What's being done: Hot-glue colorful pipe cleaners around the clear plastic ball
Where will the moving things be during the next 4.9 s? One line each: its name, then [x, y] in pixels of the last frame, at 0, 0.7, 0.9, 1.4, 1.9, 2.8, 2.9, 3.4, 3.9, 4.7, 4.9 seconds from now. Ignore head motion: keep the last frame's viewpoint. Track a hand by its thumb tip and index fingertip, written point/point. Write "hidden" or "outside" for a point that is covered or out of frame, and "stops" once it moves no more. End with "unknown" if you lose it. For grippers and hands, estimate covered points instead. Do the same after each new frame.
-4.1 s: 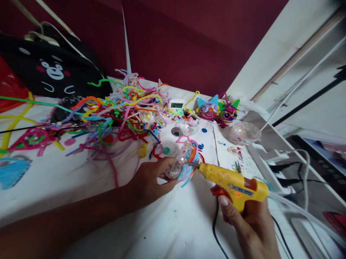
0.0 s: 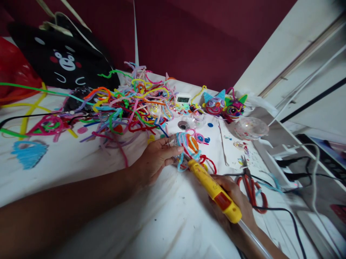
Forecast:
yellow hot glue gun: [212, 189] [214, 192] [213, 192] [214, 194] stops
left hand: [188, 150]/[184, 143] [187, 147]/[183, 143] [187, 148]/[184, 144] [187, 144]/[182, 140] stops
right hand: [211, 192]/[211, 180] [214, 195]/[212, 185] [211, 194]/[212, 182] [214, 195]/[212, 186] [212, 195]/[210, 184] [213, 199]/[209, 186] [213, 199]/[209, 187] [213, 197]/[208, 187] [213, 197]/[209, 185] [213, 196]/[208, 186] [212, 197]/[207, 187]

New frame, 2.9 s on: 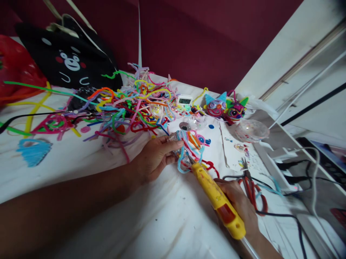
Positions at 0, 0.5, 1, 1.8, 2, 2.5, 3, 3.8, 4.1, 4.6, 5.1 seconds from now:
left hand: [191, 145]/[185, 140] [191, 146]/[186, 141] [191, 148]/[186, 143] [190, 143]/[185, 139] [191, 145]/[186, 141] [189, 142]/[184, 139] [189, 142]/[184, 139] [191, 146]/[185, 143] [190, 149]/[187, 146] stops

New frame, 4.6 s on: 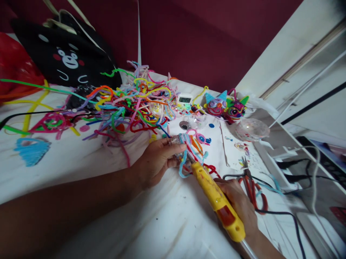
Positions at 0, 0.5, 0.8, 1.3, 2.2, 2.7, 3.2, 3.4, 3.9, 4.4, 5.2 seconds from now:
yellow hot glue gun: [216, 199] [217, 199] [216, 199] [218, 201] [219, 201] [219, 201] [220, 200] [229, 196] [202, 196] [201, 201] [201, 201]
clear plastic ball wrapped with pipe cleaners: [189, 150] [190, 151] [190, 151] [188, 147] [188, 147] [187, 146] [186, 144] [185, 140] [183, 132] [182, 135] [179, 134]
left hand: [193, 147]/[187, 144] [192, 149]/[187, 146] [191, 149]/[188, 146] [189, 144]/[185, 141] [192, 145]/[187, 142] [190, 141]/[185, 137] [189, 138]/[184, 135] [182, 133]/[180, 132] [179, 126]/[175, 126] [180, 132]/[177, 129] [184, 131]/[180, 126]
right hand: [213, 202]/[209, 189] [213, 202]/[208, 188] [213, 202]/[209, 190] [214, 203]/[210, 191] [214, 203]/[209, 191] [216, 202]/[212, 191] [215, 199]/[211, 190] [220, 197]/[219, 187] [204, 205]/[203, 201] [175, 173]/[183, 171] [185, 157]/[186, 164]

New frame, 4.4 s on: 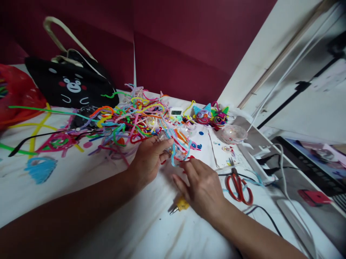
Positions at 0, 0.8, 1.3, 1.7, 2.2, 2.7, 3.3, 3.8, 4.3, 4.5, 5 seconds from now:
clear plastic ball wrapped with pipe cleaners: [176, 143] [174, 143] [176, 142] [177, 144] [179, 143] [174, 141] [170, 137] [166, 131] [161, 123] [162, 122] [173, 134]
left hand: [174, 141]/[172, 139] [177, 140]/[174, 137] [176, 139]/[175, 137] [174, 140]/[172, 138] [176, 137]/[174, 134] [168, 134]/[172, 134] [176, 139]/[172, 138] [163, 127]/[163, 126] [149, 117]/[152, 113] [149, 117]/[148, 115] [164, 129]/[165, 127]
right hand: [174, 173]/[180, 173] [180, 160]/[181, 166] [184, 155]/[185, 163] [182, 154]/[185, 162] [183, 153]/[191, 141] [179, 148]/[182, 137] [172, 141]/[177, 134] [183, 150]/[182, 150] [198, 149]/[197, 154] [203, 147]/[202, 154] [200, 152]/[197, 157]

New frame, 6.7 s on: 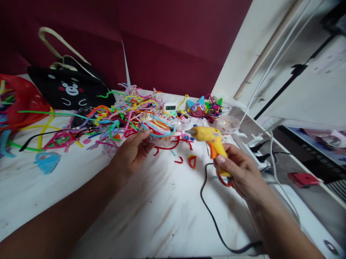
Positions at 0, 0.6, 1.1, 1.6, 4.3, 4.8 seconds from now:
yellow hot glue gun: [212, 141] [208, 155] [209, 167] [192, 176] [177, 178] [176, 181]
clear plastic ball wrapped with pipe cleaners: [159, 132] [163, 140] [167, 146] [165, 144] [161, 144] [163, 146]
left hand: [150, 132]/[146, 131] [159, 142]/[158, 138] [163, 147]/[164, 142] [158, 145]/[158, 143] [154, 143]/[152, 143] unknown
right hand: [216, 156]/[214, 153] [201, 169]/[207, 161] [207, 180]/[208, 170] [196, 179]/[192, 172] [184, 181]/[181, 168] [182, 184]/[180, 171]

